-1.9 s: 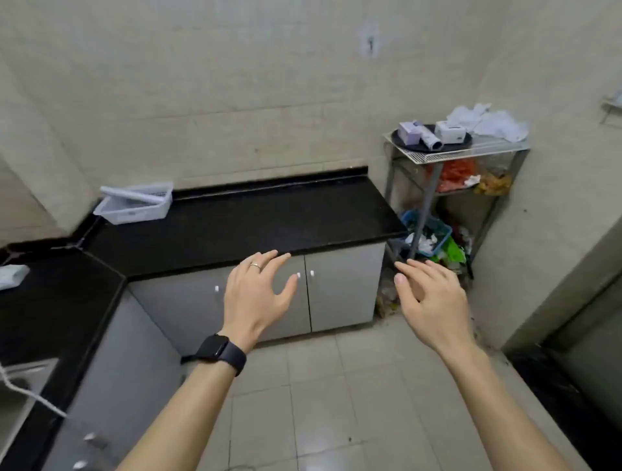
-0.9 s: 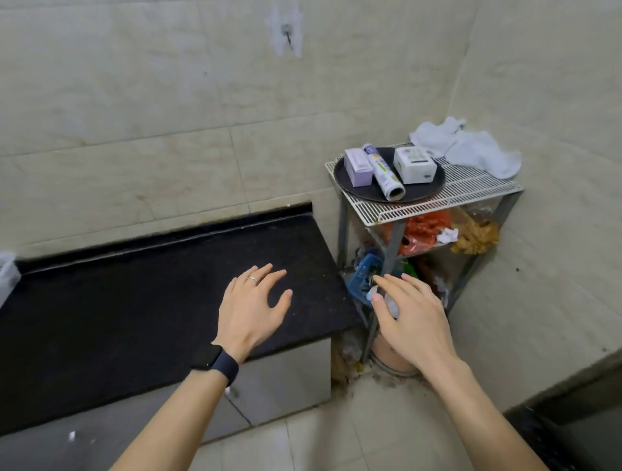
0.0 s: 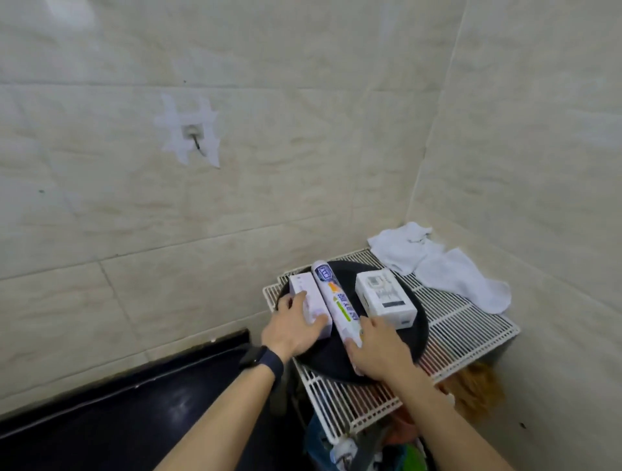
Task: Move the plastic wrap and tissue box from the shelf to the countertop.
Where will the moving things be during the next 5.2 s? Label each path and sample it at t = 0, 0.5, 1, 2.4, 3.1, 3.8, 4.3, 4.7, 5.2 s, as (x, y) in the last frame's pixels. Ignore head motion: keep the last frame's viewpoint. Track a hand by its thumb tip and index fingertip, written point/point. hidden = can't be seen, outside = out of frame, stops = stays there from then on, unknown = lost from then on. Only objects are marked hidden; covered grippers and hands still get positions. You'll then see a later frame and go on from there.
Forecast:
long lilac and white carton: (310, 303) (310, 304) (200, 359) outside outside stops
labelled roll of plastic wrap: (338, 308) (341, 308) (306, 327) outside outside stops
white rectangular tissue pack: (386, 298) (386, 298) (386, 298) (386, 298) (386, 298) (382, 296) (383, 296) (271, 364) outside
left hand: (325, 313)/(304, 291) (331, 307)/(304, 288) (210, 372)/(186, 347) outside (228, 405)/(222, 370) (351, 343)/(339, 318) (341, 340)/(332, 316) (251, 367)/(238, 323) outside
right hand: (346, 336)/(362, 323) (346, 345)/(365, 324) (322, 386)/(325, 362) outside (268, 394)/(278, 353) (374, 317)/(390, 290) (380, 317)/(397, 288) (295, 355)/(278, 351) outside

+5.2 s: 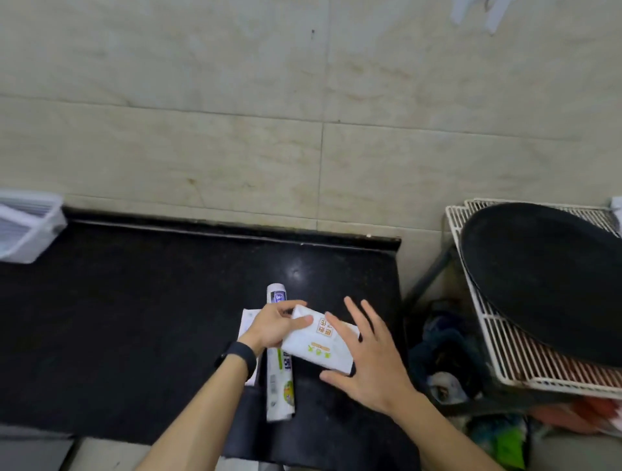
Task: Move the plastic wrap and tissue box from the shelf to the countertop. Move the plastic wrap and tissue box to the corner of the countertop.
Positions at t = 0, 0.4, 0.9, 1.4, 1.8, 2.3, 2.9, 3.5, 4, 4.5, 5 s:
long lilac and white carton: (250, 342) (250, 342) (250, 342) (250, 342) (246, 339) (149, 394) outside outside outside outside outside
labelled roll of plastic wrap: (279, 353) (279, 353) (279, 353) (279, 353) (279, 353) (276, 346) (50, 375) outside outside outside outside
white rectangular tissue pack: (322, 339) (309, 350) (331, 342) (331, 344) (333, 348) (333, 348) hidden hidden hidden hidden hidden
left hand: (313, 320)/(309, 307) (292, 327)/(296, 314) (266, 360)/(250, 321) (267, 360)/(251, 321) (253, 362)/(243, 324) (156, 417)/(136, 382) outside outside outside outside outside
right hand: (322, 377)/(329, 314) (311, 378)/(316, 332) (315, 359)/(341, 330) (314, 363)/(339, 332) (295, 363)/(323, 331) (260, 380)/(291, 344) (56, 413)/(54, 355) outside outside outside outside

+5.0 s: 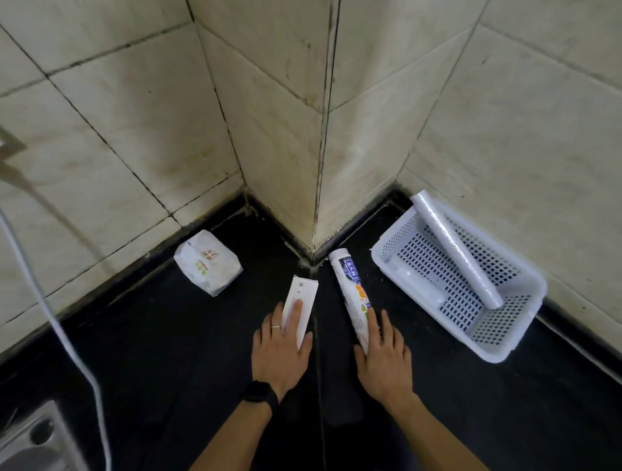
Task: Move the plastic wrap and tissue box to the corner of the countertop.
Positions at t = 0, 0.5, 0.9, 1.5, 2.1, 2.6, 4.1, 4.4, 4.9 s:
long lilac and white carton: (298, 311) (308, 319) (375, 380) (391, 431) (352, 422) stops
labelled roll of plastic wrap: (357, 305) (359, 308) (363, 320) stops
white rectangular tissue pack: hidden hidden hidden hidden hidden hidden outside outside (305, 366)
left hand: (309, 334)/(293, 299) (312, 345)/(289, 298) (365, 416)/(375, 359) (417, 467)/(421, 410) (364, 447)/(395, 415) outside outside outside/(427, 460) (263, 407)/(246, 367)
right hand: (354, 347)/(374, 310) (359, 353)/(381, 313) (430, 392)/(428, 369) (416, 453)/(422, 426) (381, 469)/(385, 445) outside outside outside (311, 372)/(333, 329)

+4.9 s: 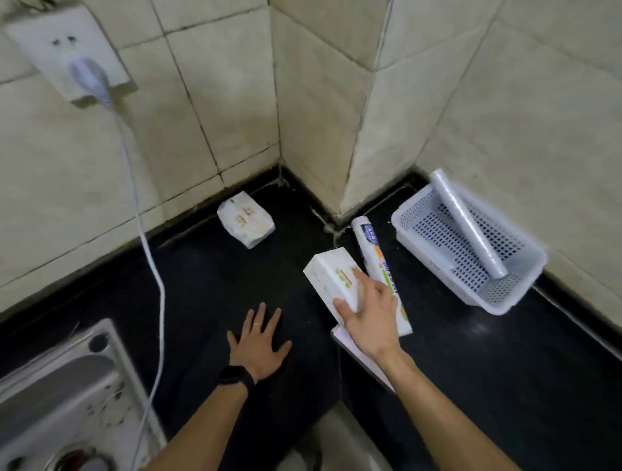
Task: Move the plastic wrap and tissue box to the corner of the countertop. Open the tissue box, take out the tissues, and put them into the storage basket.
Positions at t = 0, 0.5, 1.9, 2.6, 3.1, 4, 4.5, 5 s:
long lilac and white carton: (363, 360) (363, 360) (414, 358) (429, 376) (427, 368) (460, 365) (468, 358) (467, 355)
white rectangular tissue pack: (338, 283) (315, 269) (321, 272) stops
left hand: (290, 338)/(276, 306) (289, 344)/(276, 309) (421, 347)/(424, 308) (462, 369)/(432, 337) (445, 393)/(458, 347) (480, 397)/(482, 347) (477, 387)/(479, 365) (480, 384)/(493, 330)
right hand: (339, 299)/(358, 268) (315, 294)/(321, 267) (423, 397)/(426, 392) (419, 411)/(434, 387) (466, 384)/(478, 360) (503, 360)/(481, 358) (489, 359)/(478, 351) (500, 372)/(482, 349)

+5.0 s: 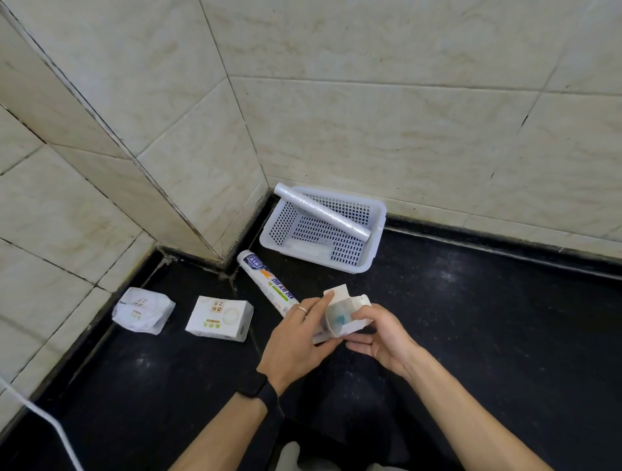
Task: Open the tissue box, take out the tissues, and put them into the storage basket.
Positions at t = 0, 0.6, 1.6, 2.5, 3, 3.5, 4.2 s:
long lilac and white carton: (335, 319) (325, 316) (308, 292) (369, 339) (374, 344) stops
folded bundle of translucent plastic sheets: (339, 317) (330, 300) hidden (459, 308) (384, 293) (344, 297) (331, 274)
left hand: (339, 337)/(329, 290) (334, 318)/(316, 276) (335, 318)/(335, 278) (403, 352)/(408, 309) (368, 289)/(364, 277) (327, 305)/(335, 293) (310, 270)/(317, 257)
right hand: (349, 318)/(347, 306) (344, 317)/(355, 295) (340, 291)/(350, 317) (493, 325)/(481, 338) (410, 301)/(412, 317) (352, 289)/(347, 300) (351, 270)/(352, 262)

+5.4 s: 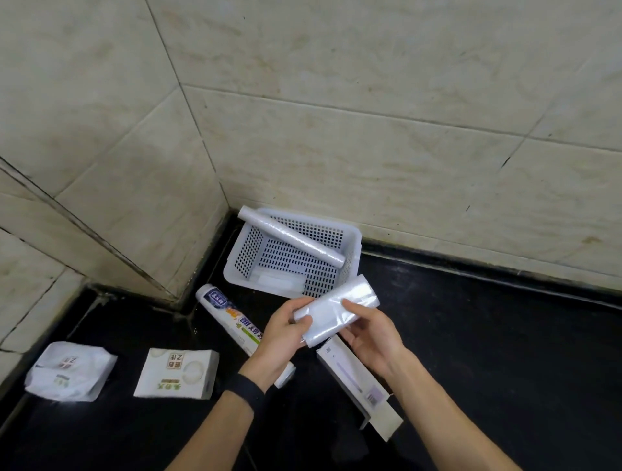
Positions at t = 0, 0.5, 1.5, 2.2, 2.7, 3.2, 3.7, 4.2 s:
folded bundle of translucent plastic sheets: (335, 310) (320, 297) (334, 270) (328, 263) (299, 283) (301, 282) (306, 288) (303, 282)
left hand: (310, 318)/(315, 300) (292, 302)/(311, 278) (265, 271)/(276, 260) (261, 273)/(272, 269) (268, 280)/(275, 268) (298, 262)/(304, 264) (291, 283)/(303, 274) (287, 274)/(293, 258)
right hand: (342, 303)/(340, 298) (367, 274)/(346, 293) (349, 276)/(355, 264) (344, 270)/(349, 258) (318, 284)/(324, 278) (309, 288)/(318, 277) (323, 290)/(320, 280) (323, 286)/(315, 273)

